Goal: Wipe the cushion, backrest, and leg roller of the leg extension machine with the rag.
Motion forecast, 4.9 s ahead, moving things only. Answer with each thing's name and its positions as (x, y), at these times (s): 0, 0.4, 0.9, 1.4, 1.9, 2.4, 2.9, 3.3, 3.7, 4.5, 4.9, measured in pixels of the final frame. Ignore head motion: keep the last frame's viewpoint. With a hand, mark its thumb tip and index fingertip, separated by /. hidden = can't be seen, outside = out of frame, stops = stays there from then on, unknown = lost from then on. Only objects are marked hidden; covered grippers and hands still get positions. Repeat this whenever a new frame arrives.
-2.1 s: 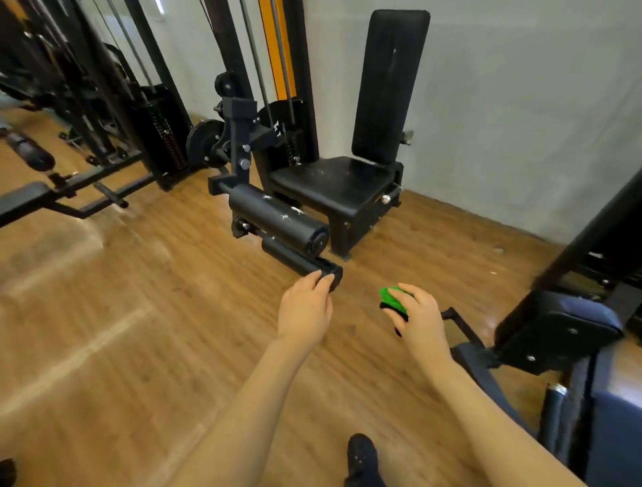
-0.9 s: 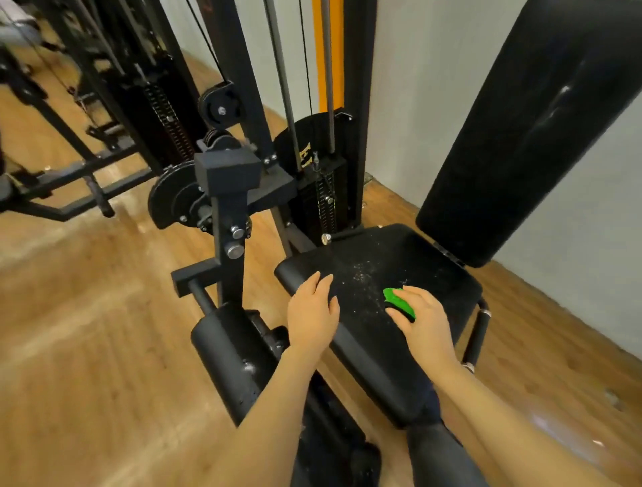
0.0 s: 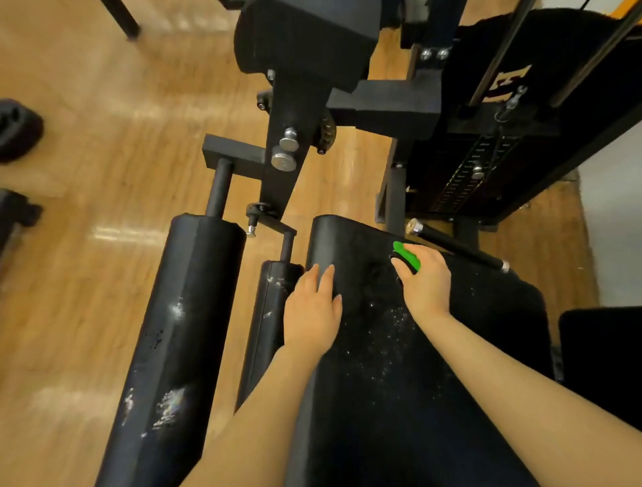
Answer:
green rag: (406, 257) (378, 237) (374, 243) (376, 266) (371, 251) (370, 236) (367, 243) (360, 274) (359, 237) (344, 226) (334, 273)
left hand: (338, 290)/(327, 259) (345, 266)/(332, 242) (343, 264)/(331, 242) (362, 261)/(360, 237) (375, 262)/(374, 236) (371, 248)/(373, 229) (369, 256)/(373, 235) (361, 288)/(368, 264) (360, 247)/(363, 229) (346, 234)/(346, 217) (339, 285)/(340, 262)
right hand: (396, 257)/(406, 241) (368, 234)/(377, 221) (369, 253)/(377, 234) (402, 272)/(410, 253) (411, 267)/(421, 251) (410, 267)/(419, 252) (402, 264)/(410, 248) (392, 265)/(400, 246) (389, 268)/(390, 248) stops

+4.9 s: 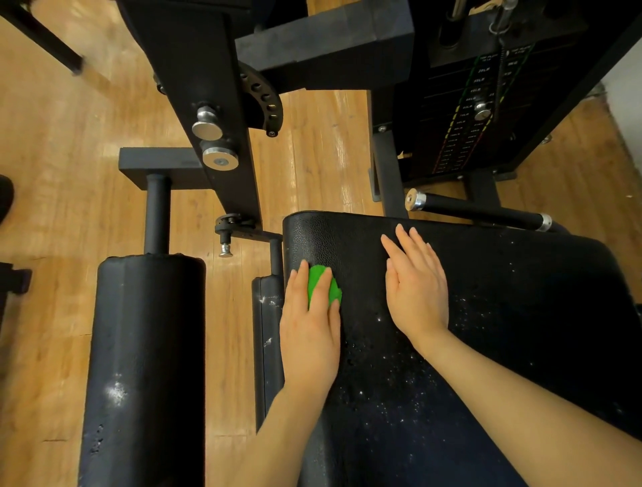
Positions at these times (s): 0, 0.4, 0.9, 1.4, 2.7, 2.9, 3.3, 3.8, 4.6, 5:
green rag: (321, 287) (310, 225) (313, 292) (312, 289) (348, 331) (351, 350) (363, 291) (369, 330) (379, 337) (386, 292)
left hand: (332, 302)/(326, 271) (315, 229)/(307, 207) (323, 302)/(312, 274) (322, 299)/(311, 272) (356, 349)/(350, 314) (358, 367)/(354, 332) (368, 300)/(364, 268) (372, 344)/(373, 306) (382, 353)/(384, 327) (390, 309)/(388, 287)
right hand: (394, 262)/(389, 236) (394, 262)/(388, 236) (395, 260)/(388, 236) (421, 302)/(420, 274) (418, 326)/(421, 294) stops

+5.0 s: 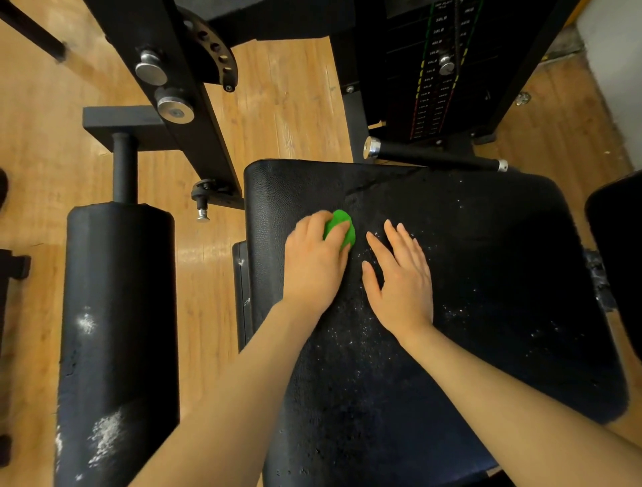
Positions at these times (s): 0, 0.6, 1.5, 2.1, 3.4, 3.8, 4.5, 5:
green rag: (337, 230) (327, 246) (327, 282) (305, 279) (276, 348) (273, 337) (305, 362) (327, 407)
left hand: (342, 246)/(340, 226) (334, 259)/(333, 239) (333, 299)/(333, 277) (311, 297)/(310, 275) (285, 359)/(281, 332) (280, 350)/(274, 321) (311, 381)/(310, 354) (337, 426)/(335, 397)
right hand: (368, 261)/(373, 233) (382, 287)/(385, 258) (383, 307)/(382, 280) (383, 307)/(382, 281) (386, 321)/(387, 294) (375, 367)/(381, 333) (377, 366)/(381, 333) (399, 381)/(396, 347)

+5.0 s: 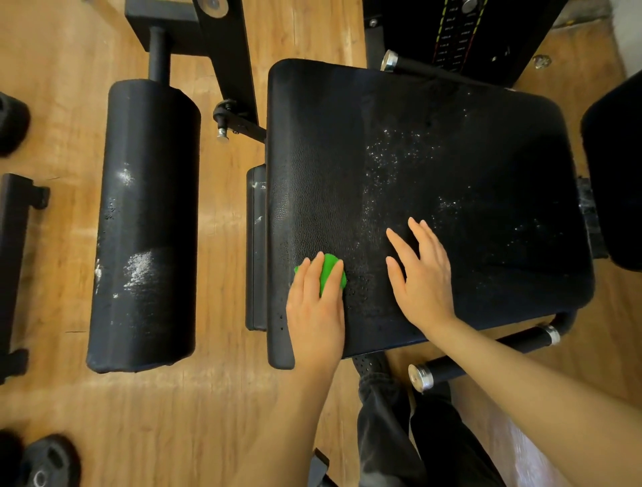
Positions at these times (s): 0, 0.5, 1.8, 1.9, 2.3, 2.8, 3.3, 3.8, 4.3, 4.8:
green rag: (327, 273) (331, 224) (347, 269) (322, 249) (313, 312) (306, 279) (335, 306) (356, 311) (364, 276) (366, 318)
left hand: (334, 291)/(335, 263) (338, 239)/(334, 216) (353, 281)/(352, 261) (329, 261)/(325, 243) (321, 324)/(316, 305) (316, 287)/(310, 272) (345, 315)/(338, 297) (363, 326)/(357, 309) (371, 285)/(363, 274) (371, 330)/(369, 316)
right hand: (392, 257)/(392, 230) (393, 257)/(393, 229) (391, 284)/(390, 255) (390, 287)/(390, 259) (390, 286)/(390, 257) (389, 287)/(389, 257) (390, 286)/(390, 258) (390, 287)/(391, 259) stops

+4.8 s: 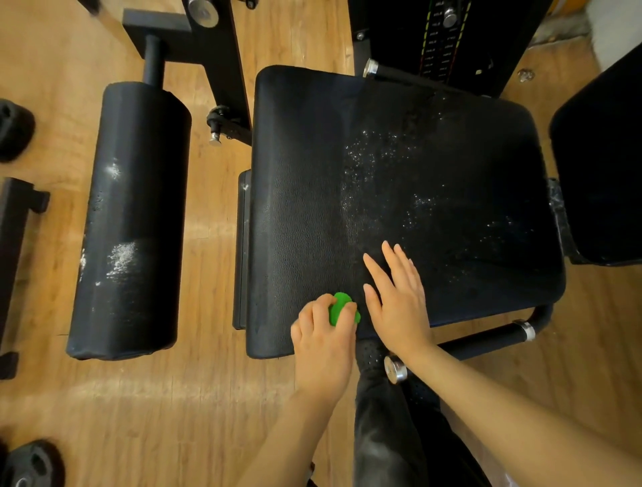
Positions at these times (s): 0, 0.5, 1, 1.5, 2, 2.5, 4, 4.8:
green rag: (342, 309) (345, 164) (343, 121) (350, 95) (344, 99) (342, 88) (361, 121) (375, 122)
left hand: (348, 322)/(345, 307) (351, 178)/(347, 161) (316, 81)/(314, 81) (301, 91)/(299, 78) stops
right hand: (369, 284)/(369, 255) (382, 255)/(381, 236) (356, 129)/(367, 109) (347, 103)/(354, 78) (339, 103)/(345, 87) (336, 87)/(342, 73) (355, 118)/(362, 105) (368, 120)/(376, 108)

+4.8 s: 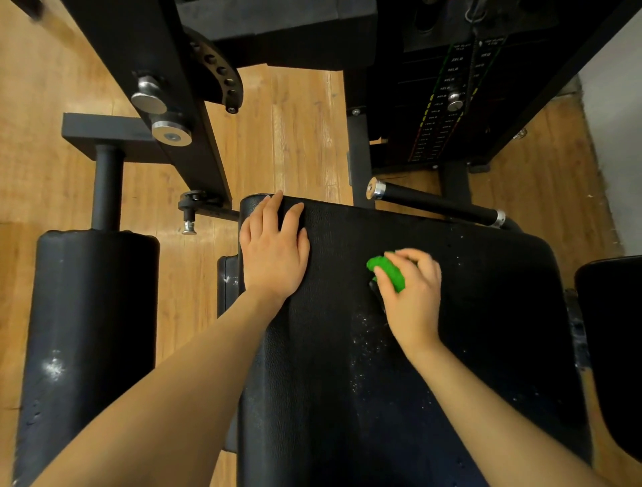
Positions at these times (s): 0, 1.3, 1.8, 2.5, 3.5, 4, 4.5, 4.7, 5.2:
green rag: (387, 273) (352, 306) (366, 306) (380, 321) (414, 309) (422, 351) (442, 329) (442, 354) (420, 396)
left hand: (299, 228)/(294, 207) (309, 321)/(308, 291) (308, 322)/(308, 292) (309, 321)/(307, 293) (309, 321)/(306, 292) (308, 320)/(307, 292) (309, 321)/(306, 292) (309, 327)/(306, 297) (306, 379)/(294, 341)
right hand: (379, 270)/(387, 252) (345, 307)/(352, 289) (359, 304)/(365, 287) (371, 318)/(380, 300) (409, 306)/(418, 289) (404, 343)/(421, 330) (437, 330)/(444, 311) (428, 349)/(438, 335) (407, 398)/(415, 370)

